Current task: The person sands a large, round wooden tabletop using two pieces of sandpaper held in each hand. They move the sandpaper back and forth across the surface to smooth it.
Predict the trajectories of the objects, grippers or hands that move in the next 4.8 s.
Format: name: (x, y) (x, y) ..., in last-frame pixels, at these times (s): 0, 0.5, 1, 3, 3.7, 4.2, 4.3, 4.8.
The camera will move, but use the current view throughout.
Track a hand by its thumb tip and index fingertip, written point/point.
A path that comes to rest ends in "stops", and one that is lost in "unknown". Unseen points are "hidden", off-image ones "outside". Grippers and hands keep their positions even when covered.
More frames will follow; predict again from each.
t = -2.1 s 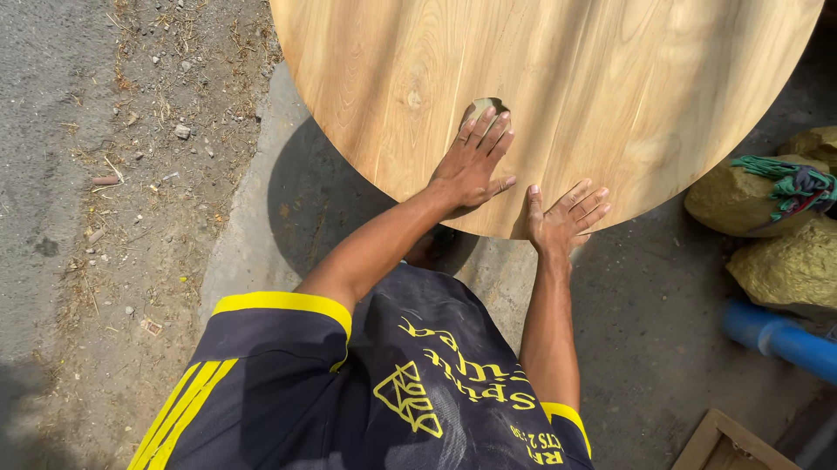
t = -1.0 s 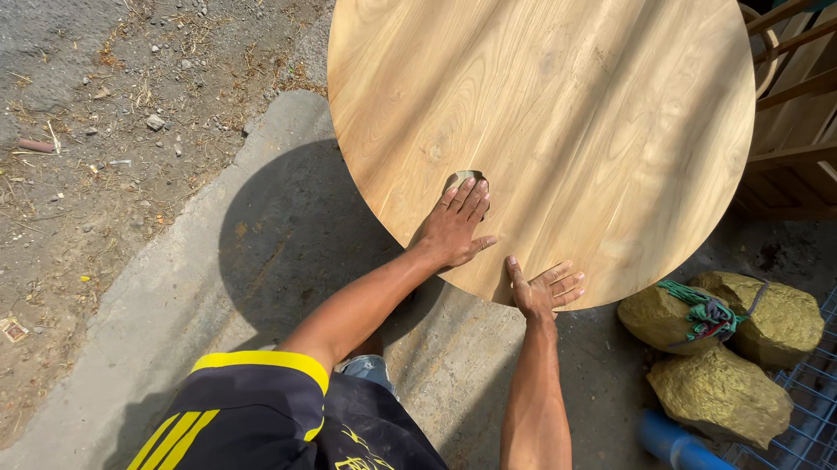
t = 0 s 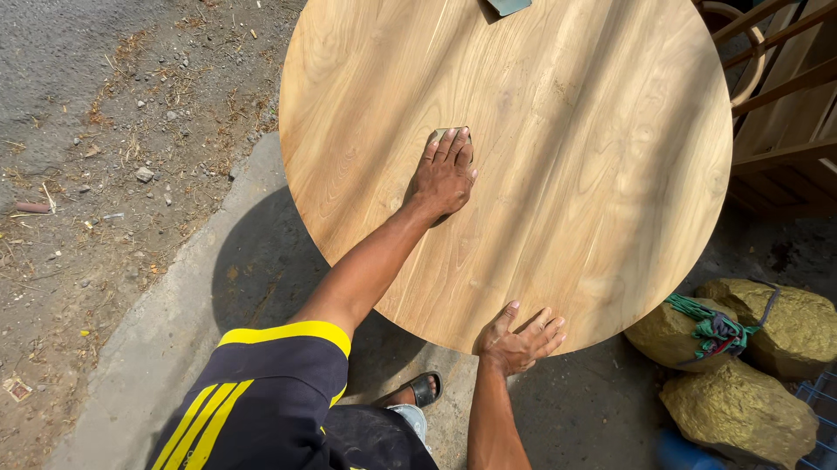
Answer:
folded beige sandpaper: (450, 141) (453, 144) (432, 217) (494, 269) (522, 143) (512, 203) (528, 159) (530, 188)
left hand: (480, 189)/(470, 157) (478, 189)/(475, 157) (458, 255)/(464, 225) (520, 304)/(515, 274) (549, 184)/(545, 160) (540, 239)/(535, 211) (554, 196)/(547, 170) (557, 221)/(553, 193)
right hand: (515, 310)/(548, 316) (516, 312)/(550, 317) (521, 313)/(554, 319) outside (636, 300)/(638, 323) (637, 301)/(642, 325) stops

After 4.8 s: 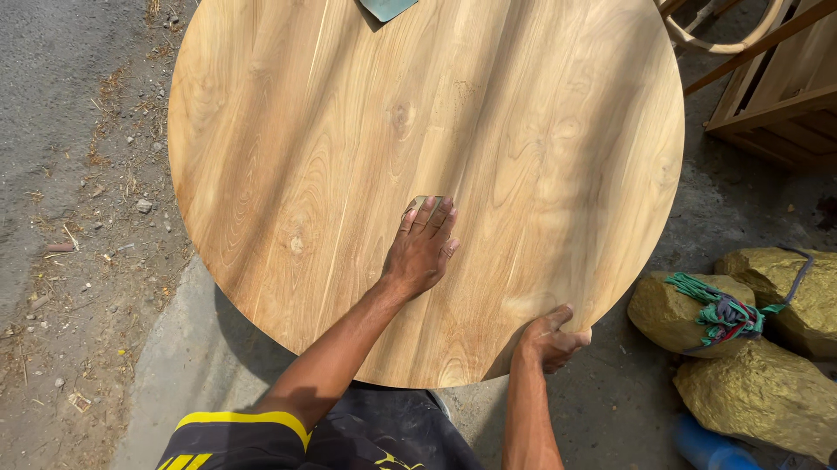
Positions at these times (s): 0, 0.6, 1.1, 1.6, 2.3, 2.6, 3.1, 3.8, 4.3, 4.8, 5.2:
folded beige sandpaper: (429, 209) (448, 208) (495, 136) (517, 131) (495, 207) (450, 329) (441, 344) (471, 340) (539, 188) (578, 123) (567, 157)
left hand: (461, 242)/(457, 210) (488, 251)/(477, 213) (528, 199)/(519, 155) (557, 185)/(546, 140) (536, 260)/(525, 220) (490, 377)/(485, 339) (474, 384)/(471, 349) (505, 379)/(507, 348) (573, 231)/(571, 198) (606, 155)/(606, 133) (598, 197)/(597, 173)
right hand: (573, 317)/(585, 337) (572, 320)/(585, 341) (571, 314)/(583, 339) (571, 314)/(581, 337) (570, 315)/(578, 335) (560, 313)/(585, 333) (559, 304)/(590, 325) (559, 308)/(592, 323) (580, 296)/(603, 303) (625, 245)/(653, 251) (627, 246)/(654, 250)

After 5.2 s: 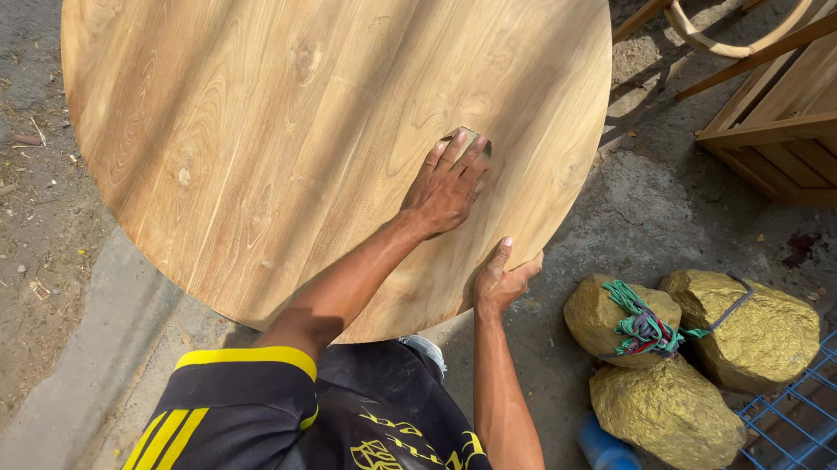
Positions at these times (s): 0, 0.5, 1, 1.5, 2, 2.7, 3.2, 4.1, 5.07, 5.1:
folded beige sandpaper: (464, 144) (458, 197) (477, 171) (475, 166) (384, 324) (362, 312) (383, 250) (392, 228) (341, 282) (341, 283)
left hand: (487, 192)/(493, 168) (488, 245)/(485, 204) (499, 228)/(500, 188) (496, 212)/(499, 180) (379, 336)/(395, 329) (245, 266)/(228, 234) (260, 254)/(236, 221) stops
right hand: (513, 248)/(544, 259) (512, 249)/(542, 258) (515, 249)/(545, 258) (518, 241)/(548, 250) (463, 297)/(506, 292) (333, 331)/(368, 315) (358, 271)/(383, 252) (367, 248)/(393, 230) (311, 303)/(343, 279) (309, 302)/(342, 279)

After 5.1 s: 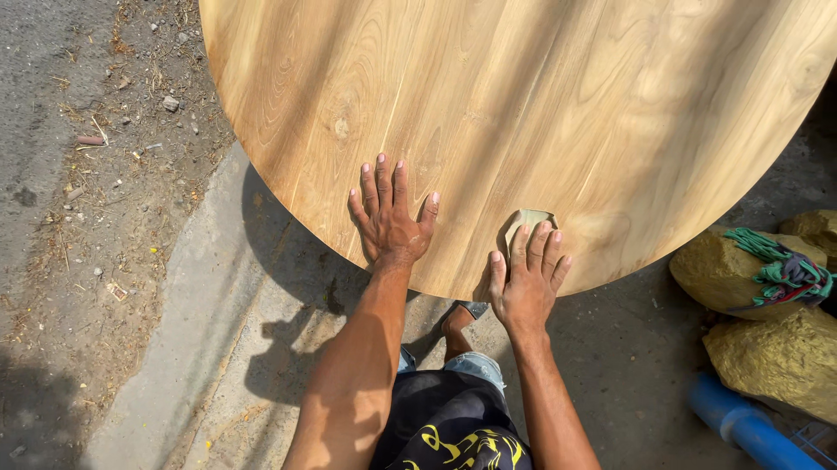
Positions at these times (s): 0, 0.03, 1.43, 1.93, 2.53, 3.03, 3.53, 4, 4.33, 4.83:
folded beige sandpaper: (531, 227) (530, 228) (559, 183) (577, 195) (601, 151) (583, 223) (592, 249) (628, 220) (687, 134) (717, 118)
left hand: (439, 204)/(402, 170) (439, 204)/(403, 170) (436, 206)/(403, 171) (438, 205)/(404, 171) (440, 202)/(405, 170) (438, 202)/(404, 170) (439, 202)/(405, 170) (439, 201)/(404, 170) (437, 200)/(403, 167) (543, 197)/(497, 162)
right hand: (499, 254)/(530, 225) (496, 253)/(528, 225) (521, 218)/(549, 195) (544, 226)/(568, 202) (566, 187)/(593, 161) (552, 247)/(579, 223) (563, 272)/(590, 247) (591, 247)/(619, 223) (640, 172)/(673, 147) (678, 145)/(706, 117)

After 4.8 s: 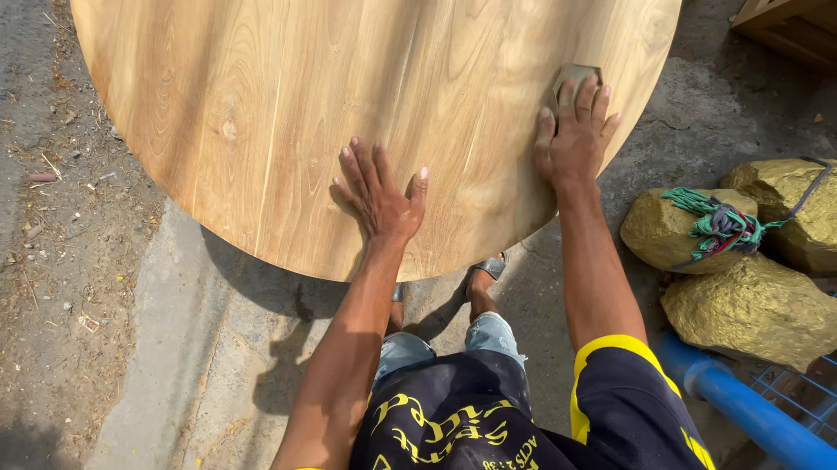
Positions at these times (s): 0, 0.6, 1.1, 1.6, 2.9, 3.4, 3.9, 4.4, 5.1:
folded beige sandpaper: (577, 84) outside (665, 13) (656, 50) outside outside (617, 33) (597, 2) outside
left hand: (425, 174)/(378, 144) (513, 146)/(464, 124) stops
right hand: (546, 113)/(571, 84) (624, 8)/outside (629, 57)/(659, 22) (625, 86)/(651, 54) outside outside (591, 69)/(614, 31) (563, 44)/(589, 10) (557, 17)/outside

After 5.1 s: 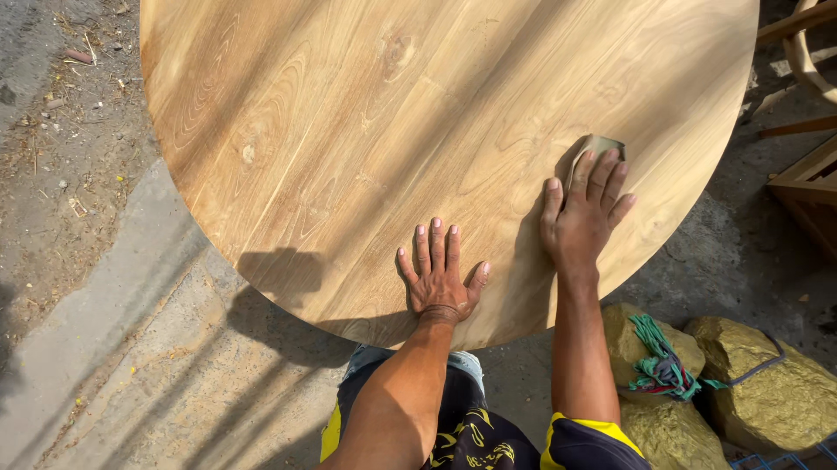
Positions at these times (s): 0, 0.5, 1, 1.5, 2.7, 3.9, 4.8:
folded beige sandpaper: (598, 154) (654, 57) (634, 100) (538, 251) (516, 292) (466, 329) (488, 301)
left hand: (486, 275)/(454, 235) (486, 273)/(455, 234) (484, 274)/(452, 234) (476, 270)/(451, 233) (407, 349)/(384, 288) stops
right hand: (559, 187)/(594, 158) (604, 102)/(643, 72) (583, 140)/(620, 111) (503, 279)/(533, 252) (471, 305)/(511, 292) (433, 340)/(470, 327) (449, 316)/(489, 302)

